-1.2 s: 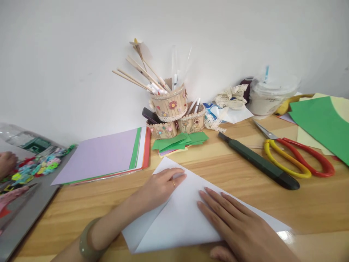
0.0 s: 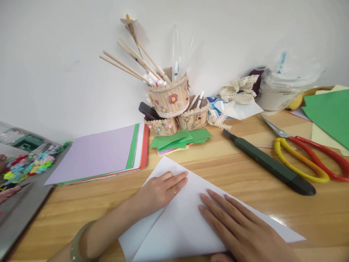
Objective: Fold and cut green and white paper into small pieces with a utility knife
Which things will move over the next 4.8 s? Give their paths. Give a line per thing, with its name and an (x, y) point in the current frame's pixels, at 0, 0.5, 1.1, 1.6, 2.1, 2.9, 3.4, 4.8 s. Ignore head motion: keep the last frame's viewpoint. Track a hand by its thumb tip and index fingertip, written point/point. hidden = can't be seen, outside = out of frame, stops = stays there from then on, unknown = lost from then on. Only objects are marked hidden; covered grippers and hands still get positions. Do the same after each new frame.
white paper sheet: (187, 220) (187, 220) (190, 219) (195, 219) (192, 218) (191, 221) (192, 224) (186, 226)
left hand: (177, 188)/(188, 180) (179, 188)/(186, 181) (185, 197)/(190, 183) (183, 198)/(190, 183) (183, 198)/(194, 184) (183, 198)/(191, 184) (179, 193)/(189, 183) outside/(241, 246)
right hand: (211, 252)/(201, 209) (211, 249)/(200, 209) outside/(201, 213) outside/(267, 241) unknown

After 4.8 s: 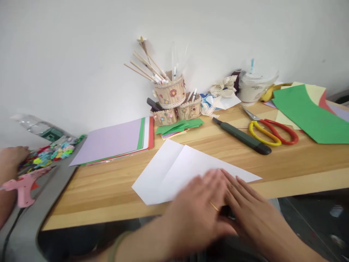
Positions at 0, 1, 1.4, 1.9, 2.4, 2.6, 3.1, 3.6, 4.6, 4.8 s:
white paper sheet: (185, 173) (181, 174) (184, 175) (189, 194) (152, 216) (134, 224) (176, 130) (202, 170) (194, 146) (195, 144)
left hand: (233, 224)/(219, 178) (145, 224)/(155, 206) (146, 219)/(152, 207) (134, 226)/(142, 216) (96, 224)/(99, 226) (74, 229)/(70, 247) (112, 161)/(92, 138) (163, 165)/(170, 168) (162, 159)/(162, 165) (164, 153)/(156, 163)
right hand: (223, 209)/(221, 178) (256, 202)/(242, 179) (274, 203)/(262, 180) (267, 204)/(258, 185) (225, 212)/(205, 196) (199, 247)/(174, 201) (216, 146)/(214, 144) (231, 156)/(216, 156) (214, 158)/(221, 168) (210, 153)/(224, 162)

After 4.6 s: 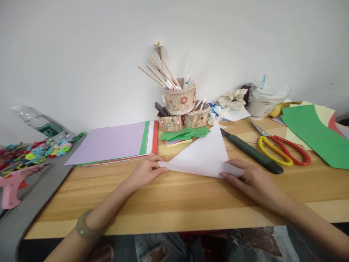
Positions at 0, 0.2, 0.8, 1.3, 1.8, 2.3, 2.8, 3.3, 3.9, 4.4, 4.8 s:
white paper sheet: (202, 158) (202, 156) (200, 152) (202, 152) (201, 153) (200, 152) (200, 152) (200, 152) (199, 152) (197, 151) (196, 151)
left hand: (166, 167)/(165, 174) (168, 162)/(159, 171) (169, 159)/(162, 165) (170, 159)/(166, 161) (168, 161)/(163, 156) (166, 163)/(164, 159) (166, 162)/(165, 160) (167, 162)/(164, 161) (167, 162)/(165, 162) (166, 162)/(176, 162) (170, 165)/(191, 165)
right hand: (223, 173)/(230, 184) (219, 167)/(232, 178) (215, 161)/(223, 165) (217, 161)/(223, 167) (216, 162)/(230, 172) (218, 163)/(233, 170) (218, 161)/(230, 167) (220, 162)/(231, 169) (219, 163)/(232, 168) (220, 168)/(199, 161) (214, 170)/(196, 166)

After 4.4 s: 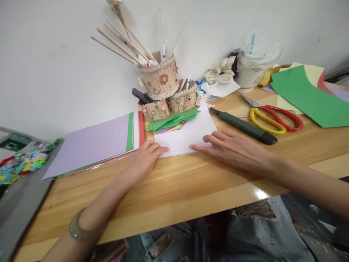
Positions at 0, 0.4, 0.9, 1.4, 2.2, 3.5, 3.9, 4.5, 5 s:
white paper sheet: (188, 135) (187, 136) (190, 137) (191, 138) (194, 142) (199, 145) (199, 145) (201, 151) (201, 151)
dark green utility knife: (244, 127) (244, 127) (244, 127) (244, 127) (244, 127) (241, 121) (249, 128) (261, 140) (266, 154)
left hand: (157, 154)/(168, 152) (162, 156)/(183, 152) (157, 156)/(175, 155) (145, 163)/(159, 160) (141, 167)/(158, 167) (211, 164)/(211, 138) (205, 159)/(207, 131) (208, 163)/(204, 133) (203, 152)/(199, 144)
right hand: (214, 149)/(191, 145) (208, 152)/(190, 151) (232, 147)/(208, 148) (235, 145)/(217, 145) (246, 165)/(230, 154) (239, 124)/(236, 119) unknown

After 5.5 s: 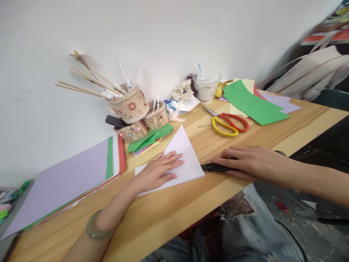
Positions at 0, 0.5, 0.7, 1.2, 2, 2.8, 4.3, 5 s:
dark green utility knife: (232, 168) (230, 172) (229, 171) (229, 174) (228, 177) (224, 178) (213, 183) (208, 183)
right hand: (227, 168)/(208, 160) (227, 173)/(210, 165) (224, 173)/(208, 165) (226, 176)/(208, 167) (223, 178)/(203, 168) (215, 184)/(204, 169) (207, 189)/(205, 180) (202, 191)/(200, 181)

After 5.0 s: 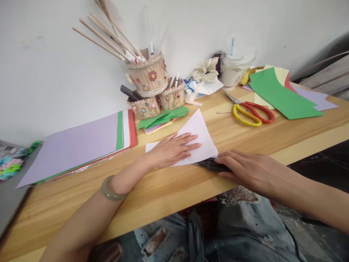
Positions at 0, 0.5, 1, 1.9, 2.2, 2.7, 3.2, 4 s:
white paper sheet: (189, 143) (191, 140) (195, 139) stops
dark green utility knife: (228, 166) (244, 149) (253, 144) (250, 145) (246, 146) (244, 148) (237, 150) (230, 154)
left hand: (192, 154)/(200, 145) (199, 142)/(202, 132) (192, 166)/(200, 141) (193, 166)/(199, 141) unknown
right hand: (220, 172)/(218, 164) (233, 154)/(227, 147) (235, 146)/(226, 143) (236, 149)/(227, 146) (233, 151)/(223, 148) (229, 152)/(220, 149) (221, 156)/(212, 153) (215, 159)/(207, 156)

